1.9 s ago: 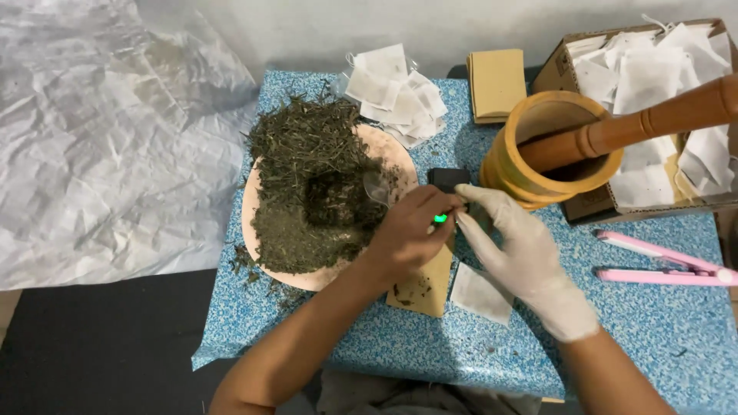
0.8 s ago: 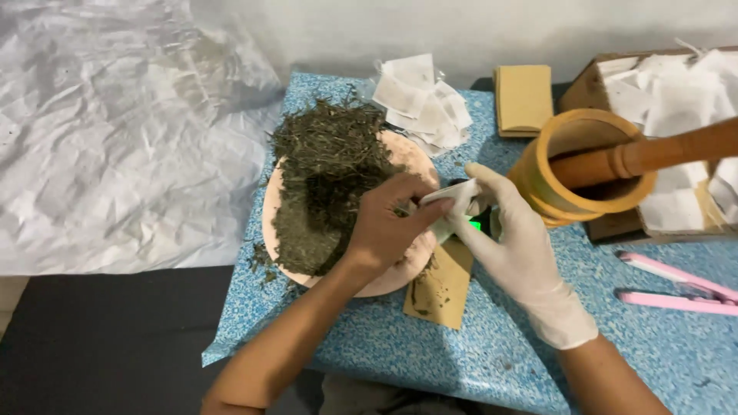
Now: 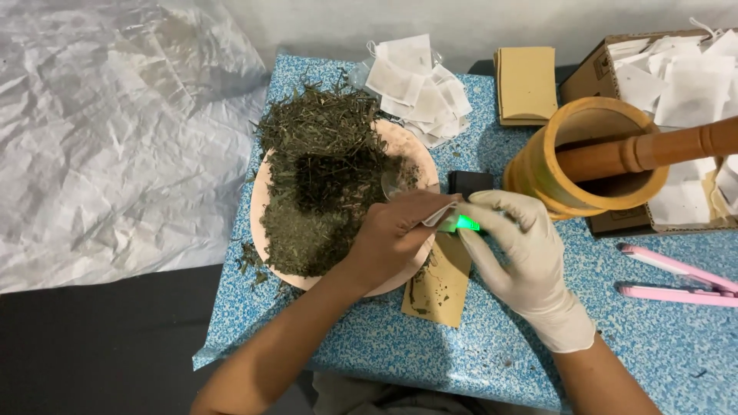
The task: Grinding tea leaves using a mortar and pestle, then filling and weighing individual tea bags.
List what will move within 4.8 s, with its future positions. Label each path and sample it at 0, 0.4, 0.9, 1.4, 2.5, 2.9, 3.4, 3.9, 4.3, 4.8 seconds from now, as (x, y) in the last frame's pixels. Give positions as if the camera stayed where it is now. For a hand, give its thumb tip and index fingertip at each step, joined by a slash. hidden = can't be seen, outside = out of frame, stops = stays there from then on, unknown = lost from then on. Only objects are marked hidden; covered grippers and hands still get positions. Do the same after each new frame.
white tea bag: (444, 216) (450, 219) (439, 244) (439, 241) (406, 210) (352, 183) (361, 187) (374, 190) (383, 197) (362, 178)
clear plastic spoon: (397, 182) (397, 182) (397, 182) (397, 182) (398, 190) (398, 193) (422, 153) (411, 175) (411, 191) (412, 202)
left hand: (435, 217)/(455, 197) (441, 225)/(456, 209) (467, 246)/(477, 226) (458, 243)/(465, 221) (414, 221)/(413, 200) (384, 163)/(365, 170) (370, 193)/(363, 186) (371, 203)/(371, 188) (374, 209)/(380, 191) (374, 174)/(370, 164)
right hand: (461, 229)/(463, 204) (457, 227)/(454, 224) (452, 246)/(451, 235) (458, 255)/(459, 250) (462, 230)/(460, 214) (414, 206)/(431, 208) (446, 159)/(446, 160) (430, 175)/(433, 169) (428, 206)/(432, 200) (437, 211)/(433, 204)

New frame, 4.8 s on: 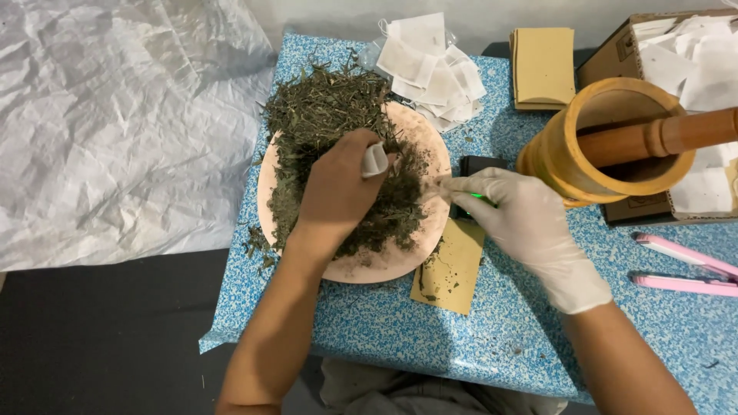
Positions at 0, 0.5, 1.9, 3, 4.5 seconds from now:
white tea bag: (374, 160) (406, 185) (418, 188) (429, 204) (487, 170)
left hand: (385, 157)/(380, 147) (406, 196)/(415, 167) (429, 205)/(429, 171) (472, 185)/(490, 179) (462, 171)/(471, 148)
right hand: (450, 196)/(445, 189) (481, 194)/(477, 174) (545, 159)/(559, 201) (431, 224)/(431, 211) (447, 296)/(451, 286)

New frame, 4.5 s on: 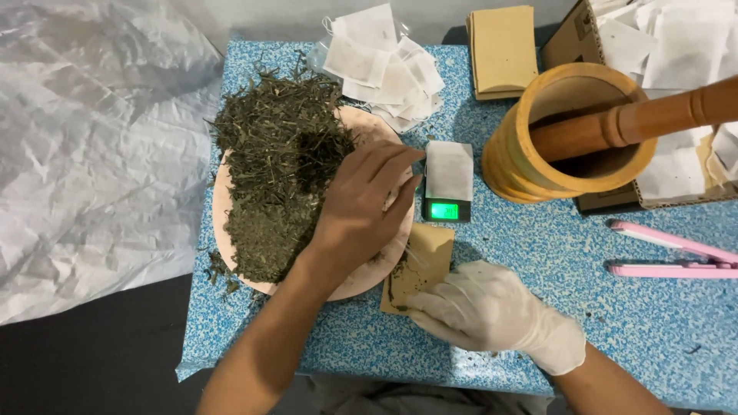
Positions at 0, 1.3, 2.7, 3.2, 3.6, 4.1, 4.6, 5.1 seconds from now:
white tea bag: (449, 171) (449, 171) outside (683, 46) stops
white tea bag: (355, 61) (355, 61) (355, 61) (355, 61) (355, 61) (361, 62) (440, 184) (446, 222)
left hand: (415, 180)/(421, 156) (440, 163)/(422, 145) (501, 248)/(507, 233) (488, 234)/(492, 216) (413, 161)/(416, 141) (323, 60)/(334, 72) (403, 182)/(403, 176) (443, 253)/(470, 217)
right hand: (409, 313)/(415, 301) (419, 308)/(430, 303) outside outside (718, 209)/(709, 192) (474, 268)/(465, 256) (467, 223)/(455, 207) (445, 233)/(457, 241)

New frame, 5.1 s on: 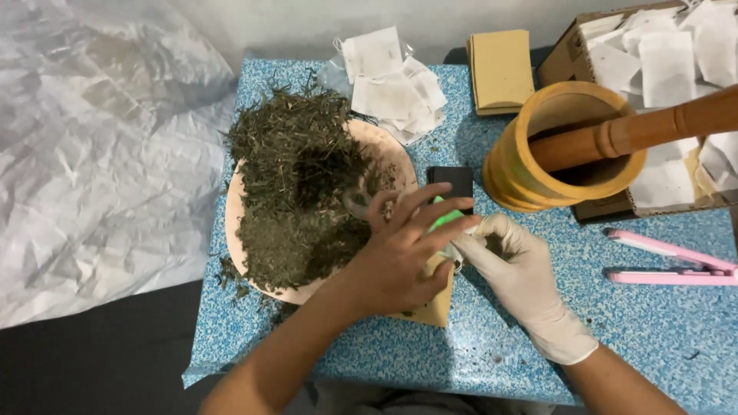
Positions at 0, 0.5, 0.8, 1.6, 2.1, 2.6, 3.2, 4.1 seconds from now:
white tea bag: (452, 225) (460, 262) (454, 257) (462, 225) (467, 219) (459, 219) (459, 215) (448, 202)
left hand: (450, 254)/(476, 220) (460, 291)/(484, 222) (452, 279)/(477, 208) (471, 268)/(458, 236) (454, 240)/(449, 239) (448, 241)/(438, 244) (442, 220)/(439, 221) (447, 211)/(447, 191)
right hand: (452, 235)/(463, 244) (459, 255)/(476, 266) (469, 251)/(464, 260) (473, 237)/(479, 243) (466, 238)/(467, 244) (469, 254)/(470, 252) (466, 246)/(450, 242) (477, 231)/(446, 224)

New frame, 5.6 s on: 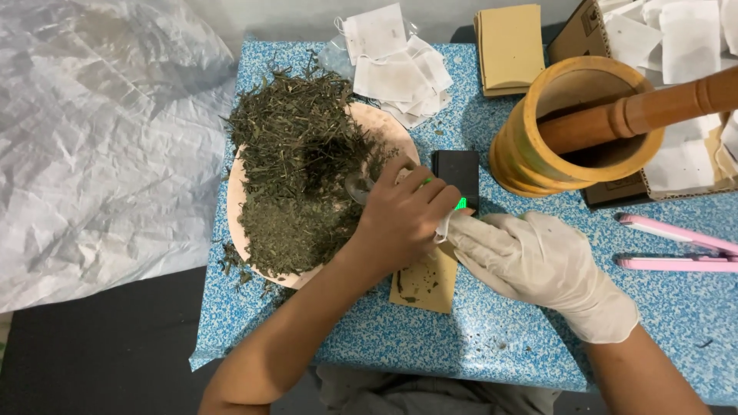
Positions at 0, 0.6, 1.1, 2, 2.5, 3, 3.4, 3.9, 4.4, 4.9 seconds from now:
white tea bag: (445, 224) (429, 203) (361, 163) (348, 185) (357, 211) (358, 198) (340, 174) (374, 182) (386, 191) (392, 194)
clear plastic spoon: (359, 187) (372, 194) (383, 200) (402, 178) (392, 201) (388, 198) (391, 189) (399, 186) (398, 190) (403, 194)
left hand: (439, 195)/(451, 203) (445, 194)/(441, 184) (395, 142)/(369, 146) (357, 193)/(361, 183) (354, 226)/(360, 207) (355, 210)/(363, 191) (356, 174)/(353, 168) (385, 201)/(389, 159) (386, 205)/(390, 183) (411, 207)/(402, 191)
right hand: (473, 249)/(448, 228) (477, 243)/(440, 223) (388, 215)/(412, 212) (428, 177)/(429, 172) (413, 208)/(415, 210) (412, 205)/(410, 200) (425, 203)/(424, 197) (440, 190)/(434, 169) (429, 190)/(420, 175) (429, 186)/(426, 176)

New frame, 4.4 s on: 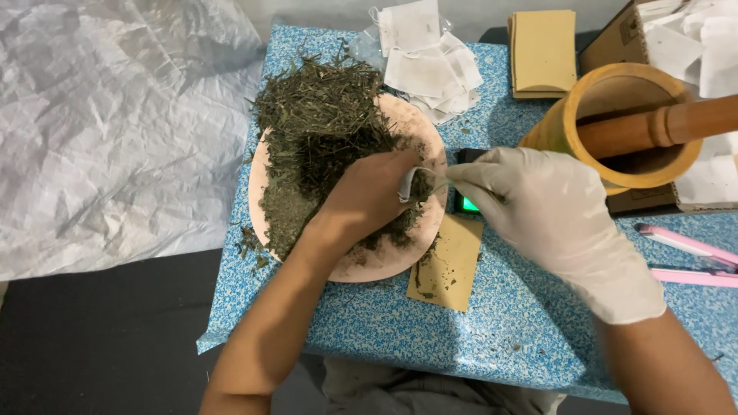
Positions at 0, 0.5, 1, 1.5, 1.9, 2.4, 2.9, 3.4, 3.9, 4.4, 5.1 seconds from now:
white tea bag: (409, 184) (416, 187) (421, 188) (416, 187) (414, 184) (364, 150) (385, 176) (481, 175) (475, 180) (485, 167) (496, 159)
clear plastic spoon: (429, 182) (433, 185) (440, 184) (437, 182) (437, 178) (434, 145) (394, 162) (360, 176) stops
left hand: (408, 198)/(413, 176) (434, 202)/(427, 185) (431, 205)/(436, 178) (433, 205)/(435, 175) (439, 196)/(436, 181) (405, 147)/(397, 144) (422, 143)/(427, 155) (459, 182)/(463, 166) (457, 177)/(460, 170) (460, 169)/(457, 153) (489, 155)/(462, 111)
right hand: (459, 184)/(450, 169) (459, 180)/(456, 171) (486, 156)/(520, 193) (511, 169)/(523, 193) (511, 149)/(537, 178) (521, 150)/(499, 168) (413, 192)/(422, 154) (484, 178)/(490, 173) (487, 186)/(491, 179) (485, 184)/(488, 175) (527, 202)/(529, 185)

